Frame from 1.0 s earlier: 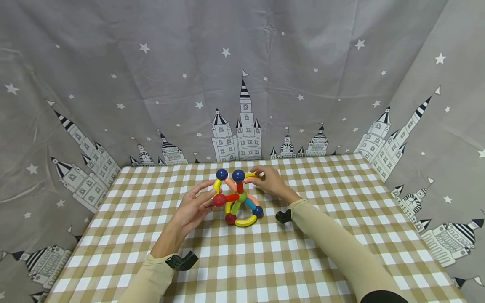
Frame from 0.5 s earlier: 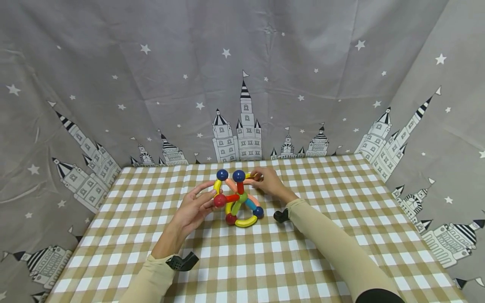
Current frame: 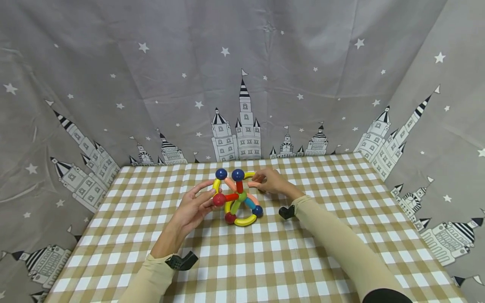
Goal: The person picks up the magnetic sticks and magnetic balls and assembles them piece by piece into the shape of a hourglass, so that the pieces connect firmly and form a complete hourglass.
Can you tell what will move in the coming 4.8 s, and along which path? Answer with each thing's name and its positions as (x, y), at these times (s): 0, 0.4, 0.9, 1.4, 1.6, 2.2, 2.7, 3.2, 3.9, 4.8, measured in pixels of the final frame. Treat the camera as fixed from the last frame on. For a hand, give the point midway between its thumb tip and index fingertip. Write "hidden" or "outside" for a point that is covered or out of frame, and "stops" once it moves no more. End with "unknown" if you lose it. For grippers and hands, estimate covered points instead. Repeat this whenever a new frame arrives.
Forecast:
peach curved magnetic stick: (255, 184) (263, 185) (272, 183) (271, 177) (266, 174) (245, 157) (240, 159) (243, 166) stops
right hand: (245, 184) (254, 186) (262, 183) (259, 176) (254, 172) (232, 154) (228, 156) (231, 163) (232, 166) (238, 162)

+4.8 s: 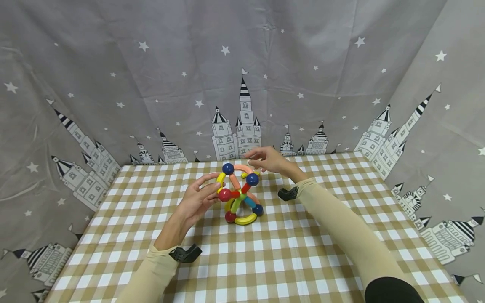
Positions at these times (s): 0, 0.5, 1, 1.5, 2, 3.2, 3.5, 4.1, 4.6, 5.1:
yellow curved magnetic stick: (246, 175) (246, 175) (245, 175) (252, 174) (259, 172) (273, 189) (269, 192) (261, 200) (258, 209) (254, 206)
right hand: (238, 161) (237, 167) (236, 173) (239, 175) (251, 172) (260, 183) (256, 185) (251, 191) (242, 195) (240, 189)

